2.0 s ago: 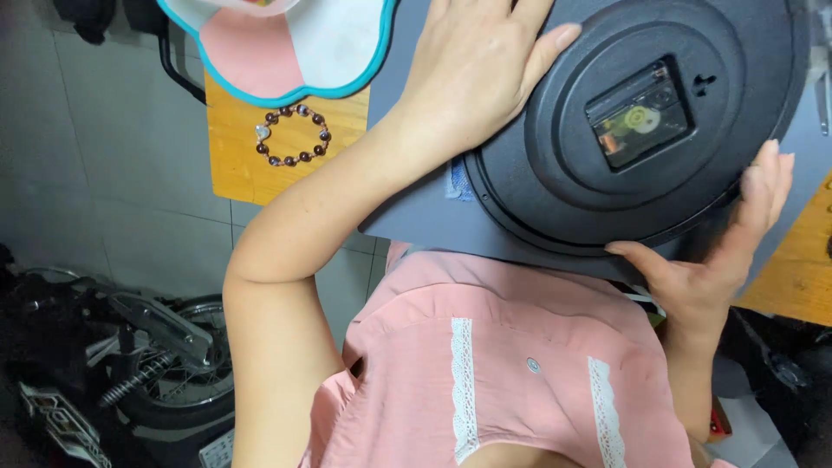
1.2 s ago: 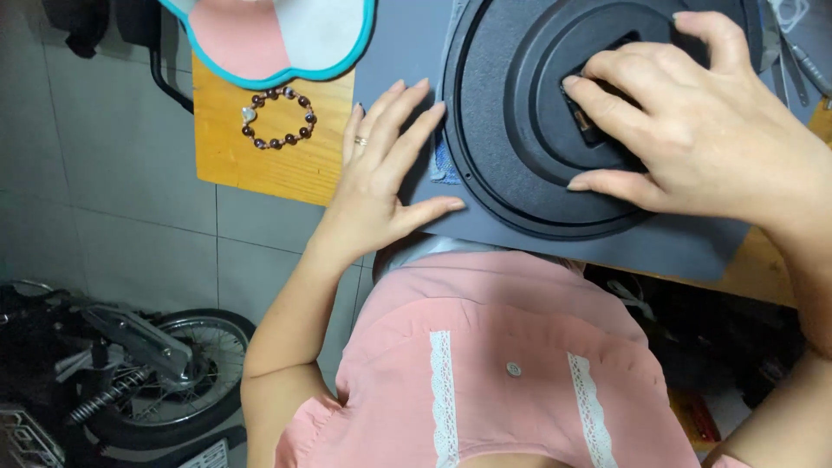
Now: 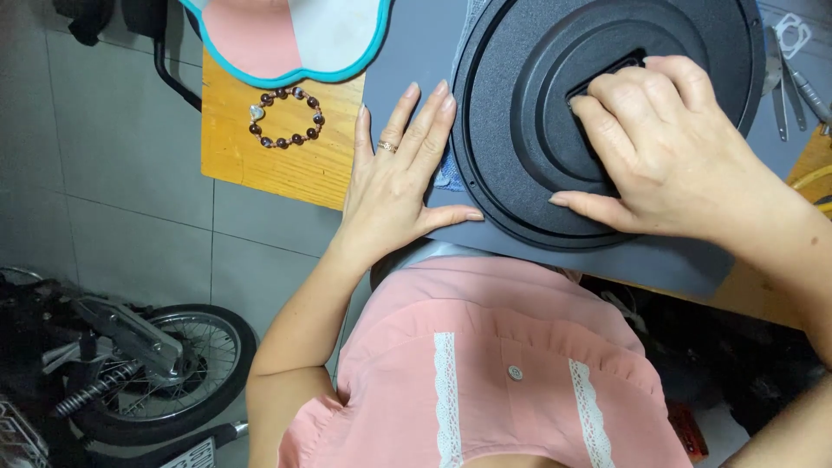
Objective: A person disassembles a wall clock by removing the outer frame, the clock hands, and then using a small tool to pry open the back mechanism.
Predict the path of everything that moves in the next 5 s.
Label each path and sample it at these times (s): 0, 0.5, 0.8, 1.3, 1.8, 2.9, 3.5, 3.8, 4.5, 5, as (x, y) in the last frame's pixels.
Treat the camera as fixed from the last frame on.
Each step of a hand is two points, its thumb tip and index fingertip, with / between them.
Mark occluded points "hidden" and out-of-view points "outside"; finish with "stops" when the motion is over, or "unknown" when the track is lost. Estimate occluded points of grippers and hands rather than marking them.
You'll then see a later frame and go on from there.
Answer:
black-handled screwdriver: hidden hidden hidden hidden hidden hidden hidden outside (791, 71) (749, 58)
left hand: (487, 216)/(451, 104) (487, 218)/(453, 105) (487, 216)/(455, 104) (489, 217)/(450, 104) (491, 218)/(452, 106) (487, 216)/(456, 101) (490, 215)/(465, 97) (490, 214)/(466, 100) (490, 210)/(459, 92) (503, 229)/(457, 95)
right hand: (551, 196)/(584, 96) (536, 210)/(589, 102) (534, 194)/(591, 101) (559, 191)/(611, 101) (542, 209)/(586, 106) (797, 94)/(821, 42) outside outside (790, 60)/(825, 92) (734, 62)/(748, 52)

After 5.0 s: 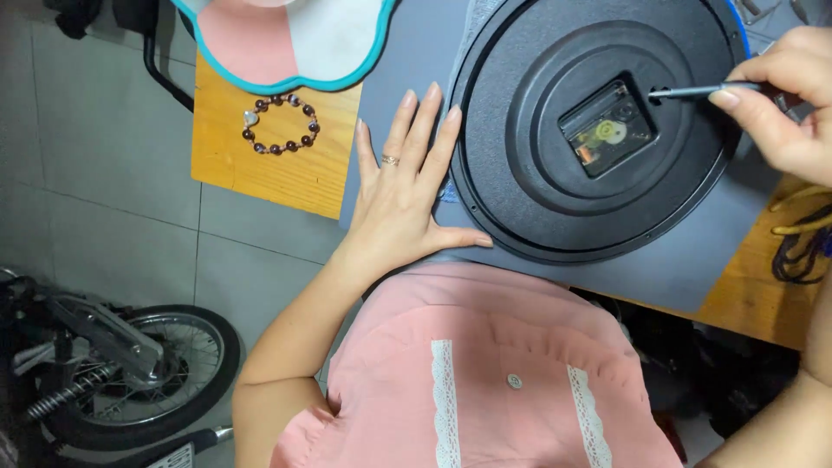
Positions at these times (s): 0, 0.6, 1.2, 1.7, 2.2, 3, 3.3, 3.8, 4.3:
black-handled screwdriver: (728, 90) (748, 83) (779, 67) (732, 82) (690, 123) (704, 110) (701, 110) stops
left hand: (495, 244)/(454, 114) (503, 244)/(462, 116) (501, 240)/(457, 112) (549, 221)/(599, 58) (560, 204)/(636, 48) (552, 191)/(656, 60) (552, 194)/(646, 64) (554, 197)/(645, 63) (552, 198)/(639, 69)
right hand: (714, 93)/(727, 84) (736, 78)/(757, 61) (767, 57)/(806, 56) (708, 78)/(752, 83) (687, 123)/(685, 110) (707, 113)/(706, 98) (707, 113)/(709, 101) (709, 117)/(710, 102) (708, 121)/(707, 105)

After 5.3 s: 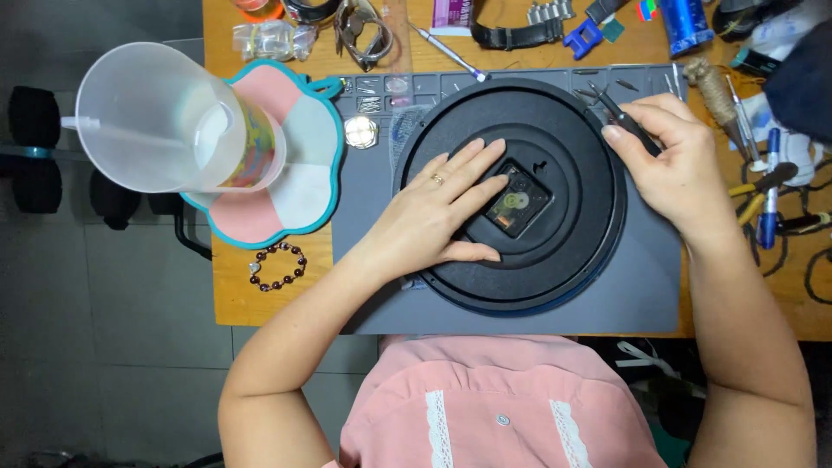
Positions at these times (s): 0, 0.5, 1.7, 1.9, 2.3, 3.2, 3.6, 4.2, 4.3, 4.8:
round black clock back with mechanism: (512, 195) (523, 197) (537, 195) (535, 194) (532, 192) (536, 193) (538, 194) (529, 192) (526, 194) (512, 197)
black-handled screwdriver: (628, 124) (618, 130) (629, 134) (629, 134) (623, 136) (607, 139) (605, 135) (592, 138) (590, 140) (666, 152)
left hand: (499, 257)/(501, 179) (498, 258)/(463, 214) (500, 269)/(475, 214) (498, 267)/(473, 214) (493, 267)/(471, 212) (503, 266)/(486, 206) (507, 270)/(485, 211) (499, 267)/(479, 210) (499, 267)/(478, 212) (498, 265)/(493, 205)
right hand: (610, 131)/(607, 114) (601, 140)/(612, 122) (612, 147)/(618, 128) (613, 150)/(621, 133) (607, 154)/(616, 134) (598, 153)/(602, 131) (595, 149)/(597, 130) (582, 153)/(587, 133) (579, 155)/(584, 135) (663, 169)/(672, 145)

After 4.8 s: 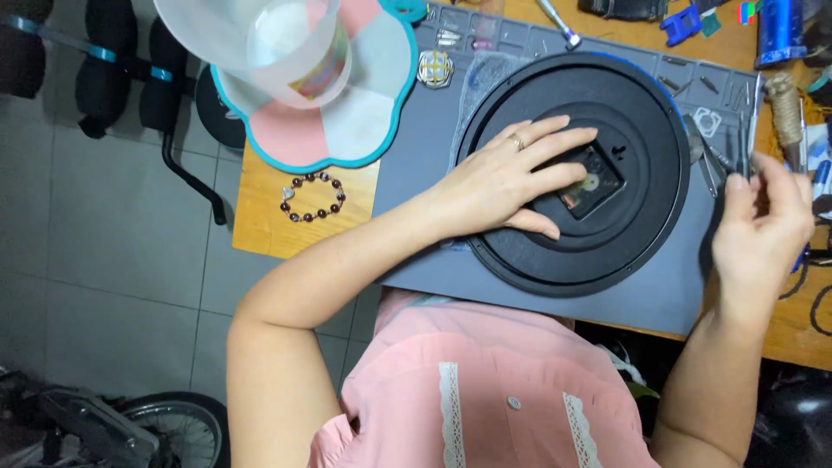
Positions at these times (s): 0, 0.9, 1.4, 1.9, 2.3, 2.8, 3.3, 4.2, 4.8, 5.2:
black-handled screwdriver: (745, 159) (761, 170) (792, 191) (796, 202) (789, 189) (797, 198) (807, 203) (809, 201) (789, 142) (760, 112)
small metal screw: hidden hidden hidden hidden hidden hidden hidden (663, 118) (707, 125) (699, 112)
left hand: (559, 239)/(573, 175) (435, 23)/(436, 23) (435, 16)/(438, 12) outside (689, 92)/(690, 98) (641, 104)/(659, 119) (654, 107)/(658, 116) (661, 104)/(664, 107) (671, 239)/(682, 164) (667, 233)/(681, 164)
right hand: (736, 175)/(752, 153) (756, 189)/(756, 168) (791, 211)/(805, 187) (790, 220)/(804, 198) (786, 210)/(799, 186) (792, 216)/(806, 194) (802, 223)/(815, 201) (805, 221)/(817, 199) (812, 157)/(801, 137) (789, 127)/(772, 128)

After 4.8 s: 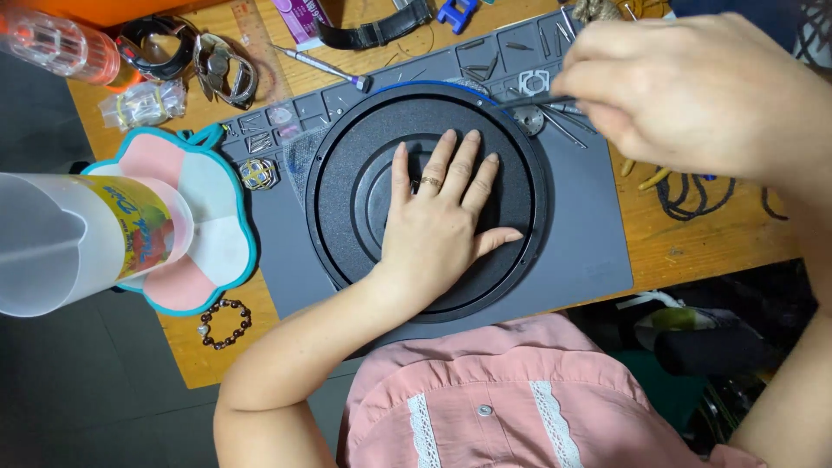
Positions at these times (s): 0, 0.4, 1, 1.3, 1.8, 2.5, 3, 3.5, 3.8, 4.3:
black-handled screwdriver: (566, 97) (517, 86) (510, 89) (511, 88) (510, 90) (513, 88) (515, 90) (583, 65) (592, 55) outside
small metal screw: (498, 107) (480, 101) (478, 104) (478, 103) (480, 104) (480, 103) (484, 104) (537, 85) (547, 79) (492, 98)
right hand: (592, 102)/(574, 87) (549, 89)/(536, 96) (535, 90)/(522, 76) (525, 90)/(521, 75) (542, 82)/(539, 89) (545, 77)/(550, 86) (537, 73)/(554, 83) (588, 68)/(584, 51) (596, 59)/(578, 29) (463, 22)/outside

